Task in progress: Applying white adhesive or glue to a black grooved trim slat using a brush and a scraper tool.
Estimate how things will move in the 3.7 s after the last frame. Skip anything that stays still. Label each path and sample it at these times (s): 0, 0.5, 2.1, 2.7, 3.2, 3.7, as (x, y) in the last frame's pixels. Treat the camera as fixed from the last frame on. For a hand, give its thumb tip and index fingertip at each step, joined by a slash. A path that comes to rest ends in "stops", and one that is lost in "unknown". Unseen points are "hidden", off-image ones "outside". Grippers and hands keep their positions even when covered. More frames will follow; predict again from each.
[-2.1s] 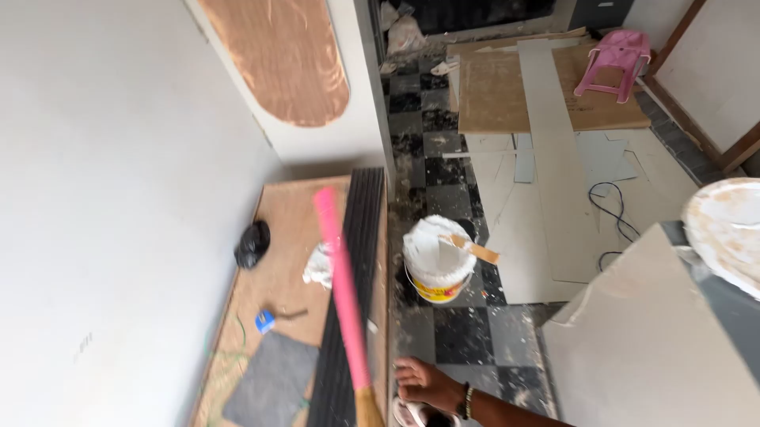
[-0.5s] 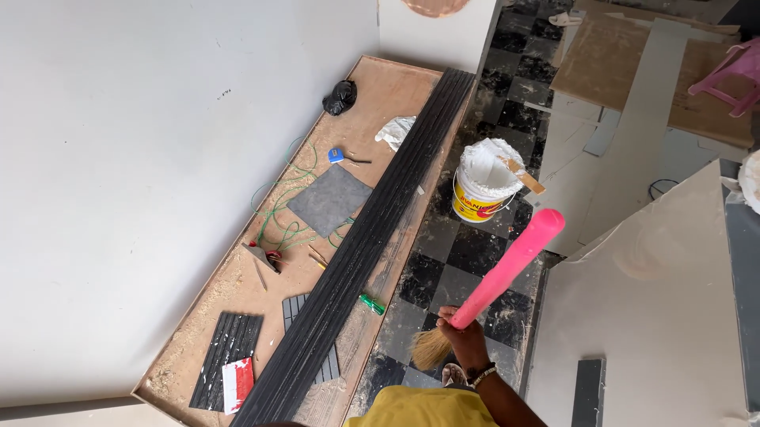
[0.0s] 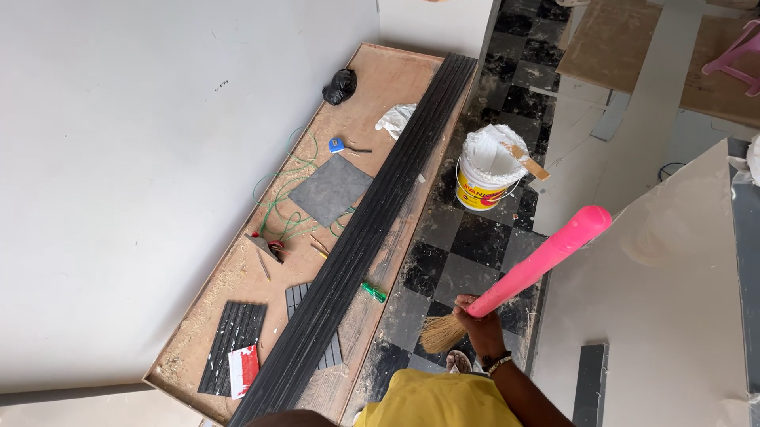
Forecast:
straw broom with pink handle: (481, 306) (482, 309) (480, 305) (436, 350) (390, 398) outside
right hand: (457, 309)/(460, 298) (459, 310)/(462, 301) (453, 310)/(456, 299) (440, 361)/(437, 350) (398, 372)/(384, 361) outside

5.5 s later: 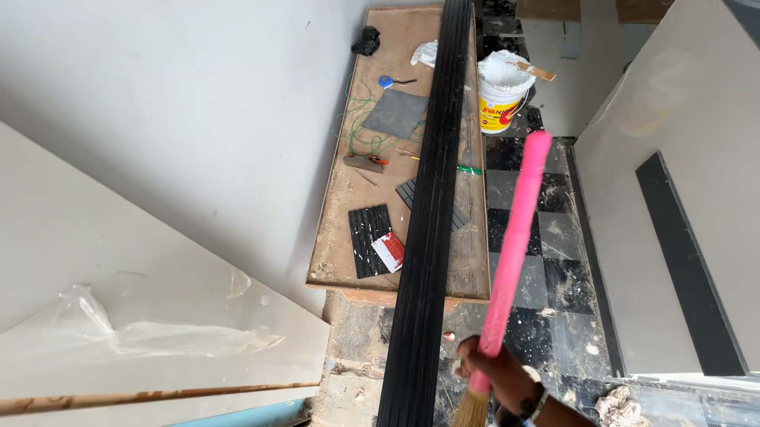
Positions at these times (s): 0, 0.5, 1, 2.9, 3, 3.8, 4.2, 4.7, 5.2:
straw broom with pink handle: (493, 334) (495, 322) (550, 306) (520, 252) (538, 236) (519, 153) (462, 159) (486, 118) (472, 112)
right hand: (465, 351)/(464, 352) (467, 333)/(463, 334) (515, 287)/(514, 277) (490, 257)/(490, 253) (500, 226)/(505, 221) (492, 151)/(499, 148) (446, 167)/(446, 171) (457, 119)/(461, 115) (455, 112)/(456, 115)

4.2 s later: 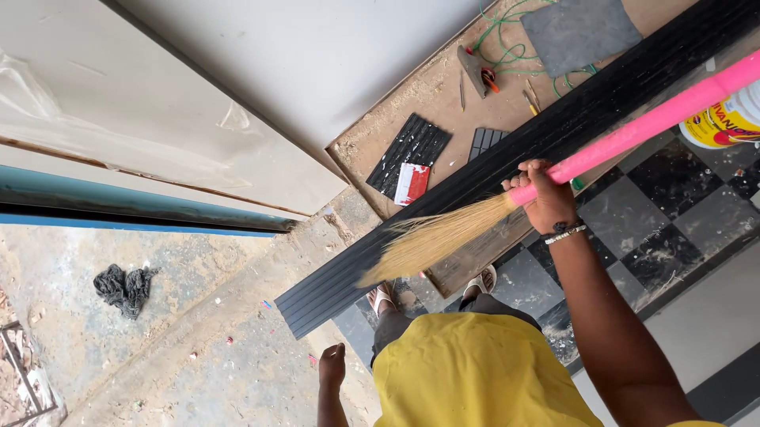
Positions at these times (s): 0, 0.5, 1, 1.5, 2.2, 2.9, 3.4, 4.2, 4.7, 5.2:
straw broom with pink handle: (558, 174) (654, 158) (649, 135) (692, 67) outside outside outside outside outside outside
left hand: (342, 341)/(340, 345) (367, 324)/(363, 325) (372, 313)/(367, 314) (445, 308)/(437, 313) (460, 295)/(450, 298) (520, 234)/(505, 240) (721, 49)/(693, 32) (635, 109)/(614, 110) (675, 101)/(652, 107) (669, 80)/(644, 88)
right hand: (531, 165)/(530, 167) (622, 122)/(634, 121) (628, 114)/(628, 116) (662, 57)/(663, 60) (730, 48)/(739, 52) outside outside outside outside outside

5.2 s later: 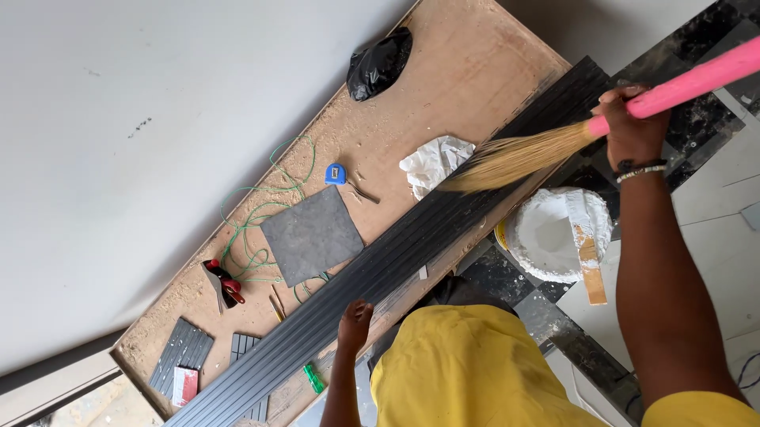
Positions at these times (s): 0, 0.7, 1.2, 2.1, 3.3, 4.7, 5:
straw broom with pink handle: (629, 111) (514, 125) (579, 110) (552, 85) (574, 61) (597, 185) (547, 181)
left hand: (371, 305)/(364, 301) (369, 286)/(364, 277) (357, 303)/(351, 299) (357, 302)/(354, 296) (355, 299)/(351, 295) (348, 305)/(343, 301) (357, 313)/(352, 310)
right hand: (605, 94)/(618, 95) (498, 113)/(499, 120) (569, 64)/(583, 57) (510, 89)/(519, 84) (539, 46)/(549, 47) (568, 164)/(585, 163) (522, 166)/(526, 167)

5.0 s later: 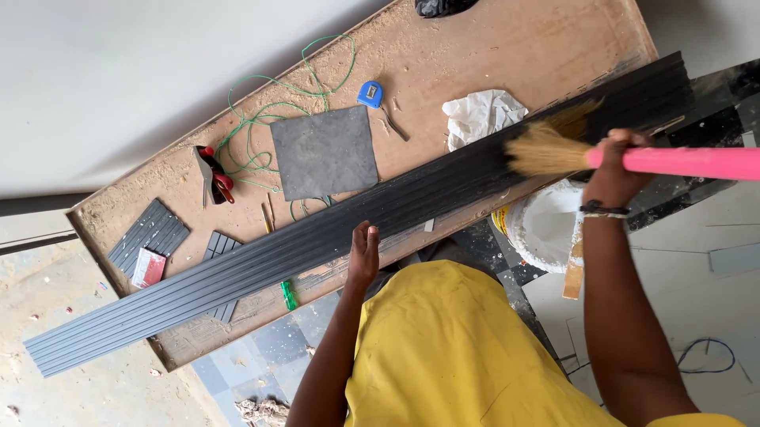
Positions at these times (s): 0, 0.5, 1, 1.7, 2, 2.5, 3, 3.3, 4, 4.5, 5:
straw broom with pink handle: (635, 159) (509, 190) (579, 204) (681, 203) (599, 247) (487, 272) (595, 221) (438, 221) (502, 173) (228, 251) (369, 170)
left hand: (372, 227)/(365, 222) (342, 235)/(344, 230) (338, 276)/(343, 280) (384, 305)/(383, 307) (378, 304)/(380, 305) (353, 305)/(356, 307) (305, 308)/(313, 310) (318, 315)/(325, 315) (307, 333)/(313, 333) (210, 316)/(182, 285) (170, 333)/(152, 299)
right hand: (615, 132)/(620, 135) (492, 174)/(493, 174) (555, 178)/(563, 181) (667, 175)/(676, 180) (574, 222)/(589, 227) (477, 254)/(479, 252) (595, 195)/(594, 201) (411, 210)/(418, 209) (485, 163)/(490, 160) (209, 246)/(222, 241) (363, 161)/(366, 162)

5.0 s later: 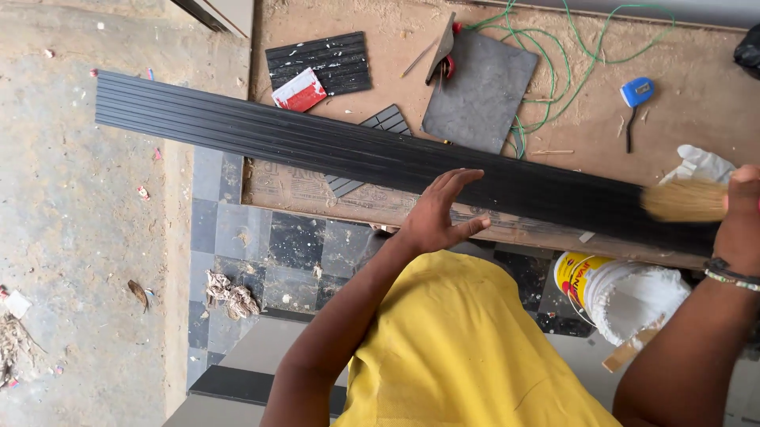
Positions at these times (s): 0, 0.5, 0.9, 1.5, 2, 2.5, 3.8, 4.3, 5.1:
straw broom with pink handle: (727, 203) (464, 229) (288, 245) (230, 260) (145, 175) outside (30, 131) (357, 149) (666, 108)
left hand: (489, 221)/(478, 169) (443, 242)/(456, 209) (307, 416)/(319, 325) outside outside outside (54, 182)/(70, 169) (316, 25)/(324, 70) (603, 61)/(594, 86)
right hand: (735, 192)/(730, 194) (475, 223)/(473, 216) (272, 233)/(275, 223) (268, 283)/(273, 258) (206, 186)/(203, 171) outside (117, 205)/(162, 183) (315, 350)/(319, 339) (458, 421)/(458, 416)

